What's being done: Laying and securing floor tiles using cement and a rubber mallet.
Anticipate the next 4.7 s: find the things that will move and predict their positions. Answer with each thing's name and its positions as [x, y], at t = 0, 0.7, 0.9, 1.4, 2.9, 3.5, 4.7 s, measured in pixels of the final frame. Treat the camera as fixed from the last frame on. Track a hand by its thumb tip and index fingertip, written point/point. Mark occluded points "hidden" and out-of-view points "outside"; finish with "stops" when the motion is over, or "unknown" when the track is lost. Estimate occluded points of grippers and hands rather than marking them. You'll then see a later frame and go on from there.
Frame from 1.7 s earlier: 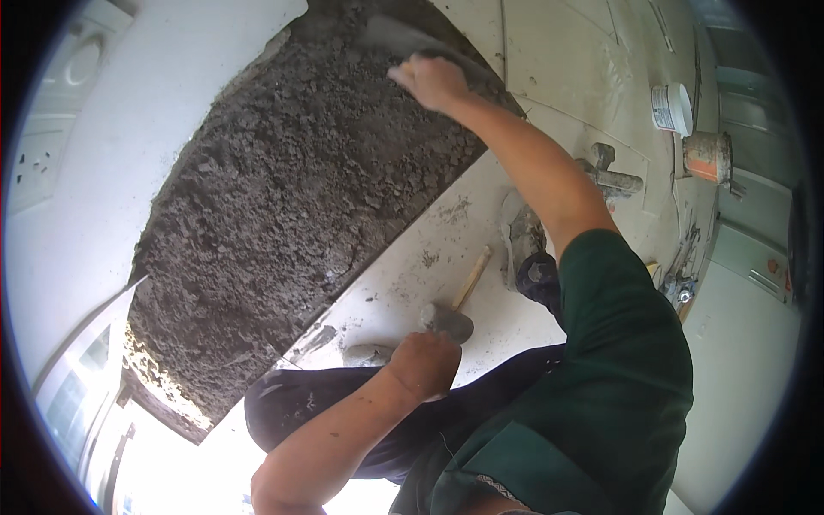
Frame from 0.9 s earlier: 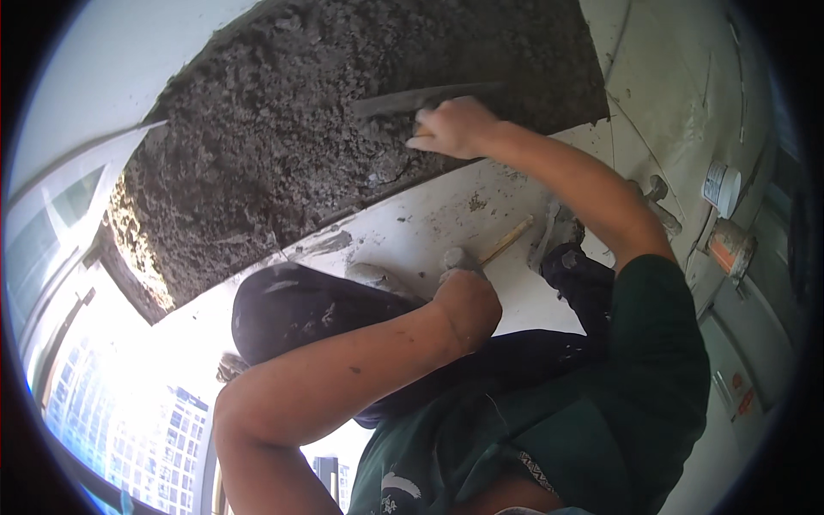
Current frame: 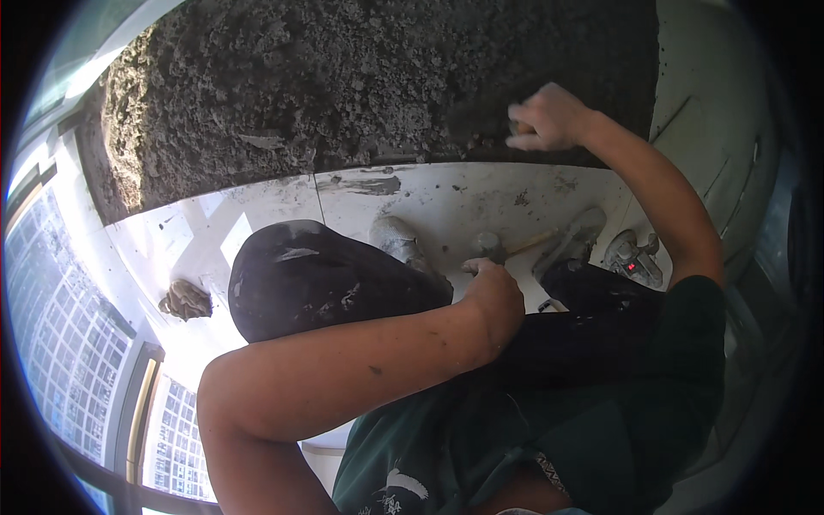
flat metal trowel: [500, 118] [414, 87] [582, 58] [589, 44] [618, 35] outside [348, 152]
left hand: [493, 321]/[489, 311] [471, 315]/[470, 307] [474, 308]/[469, 300] [472, 303]/[472, 295] [481, 294]/[482, 280] [482, 303]/[501, 291] [462, 318]/[461, 316]
right hand: [502, 138]/[520, 121] [414, 130]/[437, 121] [532, 38]/[540, 55] [549, 43]/[544, 48] [608, 15]/[592, 22] outside [343, 174]/[371, 168]

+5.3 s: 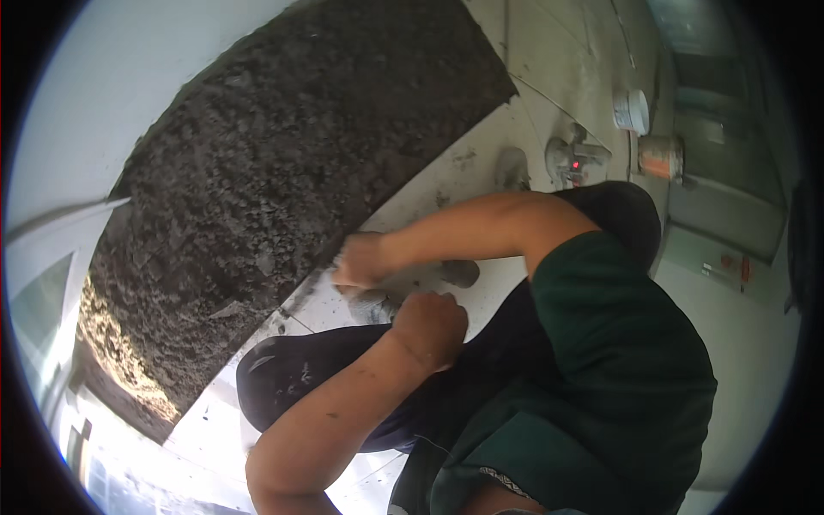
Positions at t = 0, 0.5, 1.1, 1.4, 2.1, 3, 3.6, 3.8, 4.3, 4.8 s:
flat metal trowel: [337, 261] [209, 326] [269, 290] [243, 322] [256, 281] hidden hidden hidden hidden hidden
large notched cream floor tile: [566, 64] [566, 64] [566, 64] [566, 64] [566, 64] [587, 76] [575, 62] [574, 63] [578, 58] [577, 49]
left hand: [443, 338]/[443, 330] [434, 337]/[435, 324] [436, 341]/[441, 321] [430, 336]/[437, 311] [252, 317]/[231, 310] [490, 56]/[468, 42] [481, 47]/[467, 49] [474, 42]/[462, 50] outside/[451, 19] [408, 8]/[400, 31]
right hand: [348, 301]/[350, 279] [207, 349]/[219, 338] [256, 325]/[261, 306] [234, 329]/[228, 304] [618, 114]/[614, 108] [603, 139]/[612, 147] [597, 133]/[602, 145] [601, 136]/[600, 148] [599, 131]/[591, 147] [611, 117]/[602, 134]

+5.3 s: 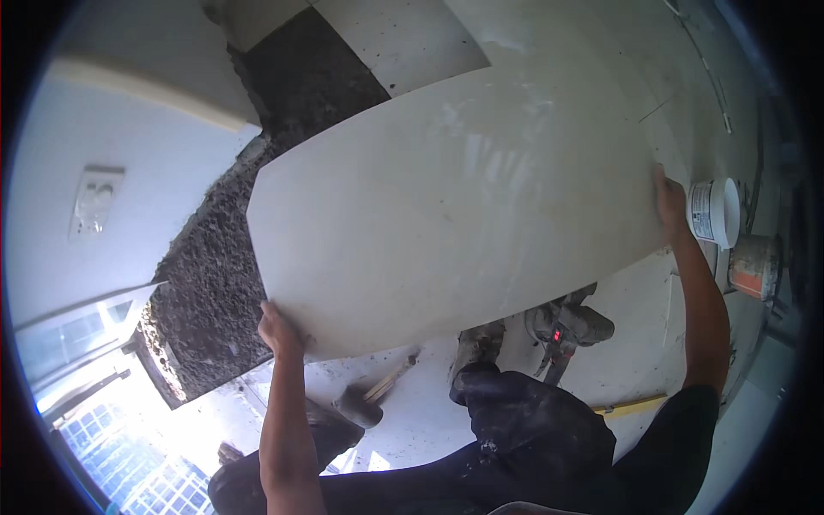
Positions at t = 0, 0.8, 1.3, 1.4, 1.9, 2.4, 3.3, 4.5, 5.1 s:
large notched cream floor tile: [463, 193] [341, 221] [321, 226] [318, 226] [322, 221] [329, 221] [331, 223] [317, 245] [302, 266]
left hand: [266, 299]/[286, 302] [219, 351]/[234, 348] [206, 349]/[220, 347] [205, 348]/[219, 345] [206, 342]/[221, 341] [210, 342]/[225, 342] [206, 333]/[220, 339] [220, 334]/[214, 341] [226, 318]/[217, 322]
right hand: [658, 166]/[653, 185] [492, 154]/[504, 183] [463, 166]/[477, 198] [462, 168]/[476, 199] [461, 168]/[476, 191] [459, 164]/[475, 191] [447, 177]/[472, 175] [444, 256]/[444, 208] [456, 248]/[456, 202]

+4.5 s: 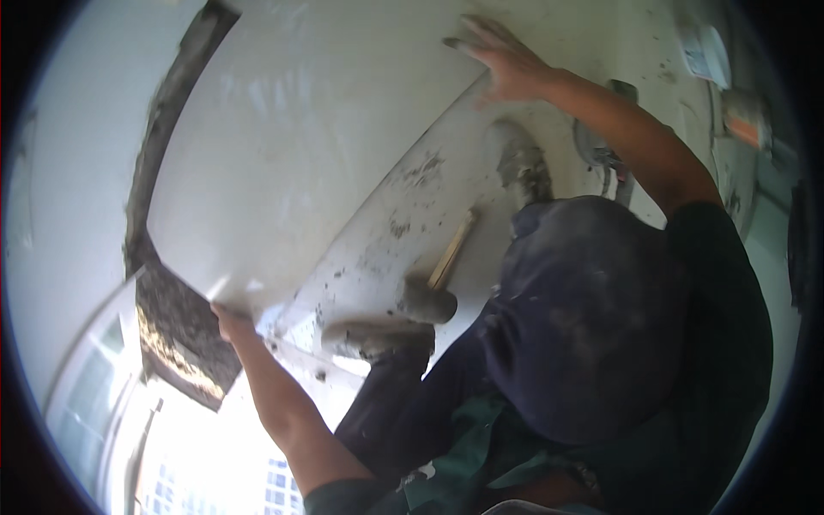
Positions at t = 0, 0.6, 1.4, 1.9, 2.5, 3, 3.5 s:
large notched cream floor tile: [303, 129] [296, 154] [299, 127] [315, 94] [308, 78] [308, 37] [365, 180]
left hand: [227, 301]/[224, 313] [225, 275]/[217, 286] [351, 229]/[306, 196] [355, 230]/[302, 191] [356, 211]/[296, 176] outside [347, 3]/[296, 6]
right hand: [465, 86]/[451, 33] [475, 76]/[460, 28] [478, 85]/[461, 41] [406, 84]/[410, 43] [394, 93]/[392, 50] outside outside

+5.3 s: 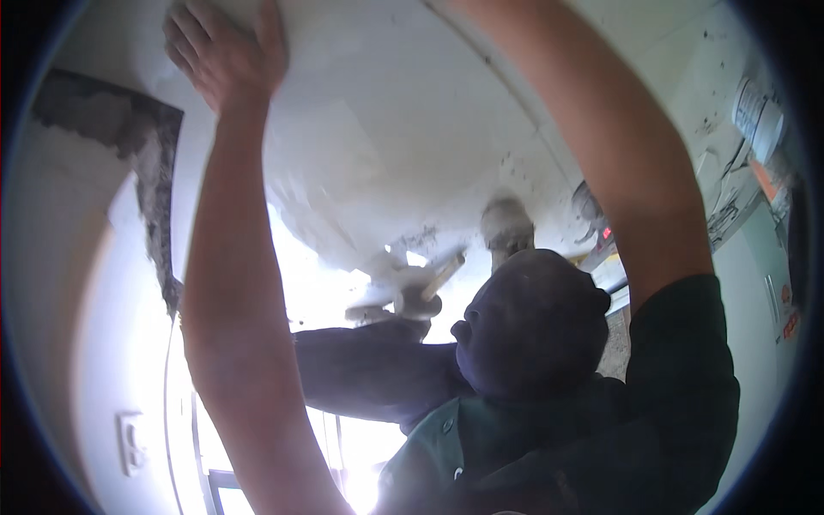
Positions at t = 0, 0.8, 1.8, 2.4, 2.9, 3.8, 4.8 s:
large notched cream floor tile: [354, 135] [354, 135] [354, 135] [354, 135] [354, 135] [286, 71] [287, 107]
rubber mallet with wooden handle: [427, 291] [415, 281] [451, 258] [442, 248] [429, 269] [414, 258] [414, 258]
left hand: [266, 5]/[185, 0] [373, 228]/[338, 202] [353, 245]/[305, 239] [358, 242]/[309, 233] [362, 266]/[331, 240] [258, 300]/[265, 291] [248, 291]/[256, 289]

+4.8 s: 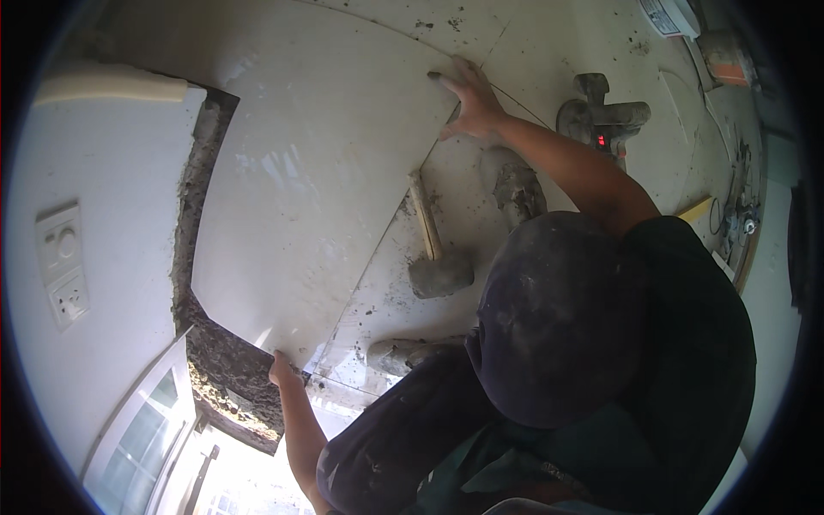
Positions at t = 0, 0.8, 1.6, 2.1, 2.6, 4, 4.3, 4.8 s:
rubber mallet with wooden handle: [435, 255] [397, 178] [404, 121] [231, 51] [234, 48] [314, 104] [268, 51] [214, 31]
left hand: [274, 350]/[284, 355] [374, 206]/[334, 164] [418, 208]/[369, 172] [422, 197]/[367, 152] [425, 195]/[368, 150] [413, 196]/[357, 147] [358, 113]/[306, 87] [328, 79]/[275, 67]
right hand: [443, 136]/[437, 77] [469, 196]/[474, 177] [440, 136]/[438, 128] [251, 59]/[262, 66] [255, 57]/[264, 63] [354, 119]/[351, 111] [297, 63]/[301, 66] [233, 35]/[241, 40]

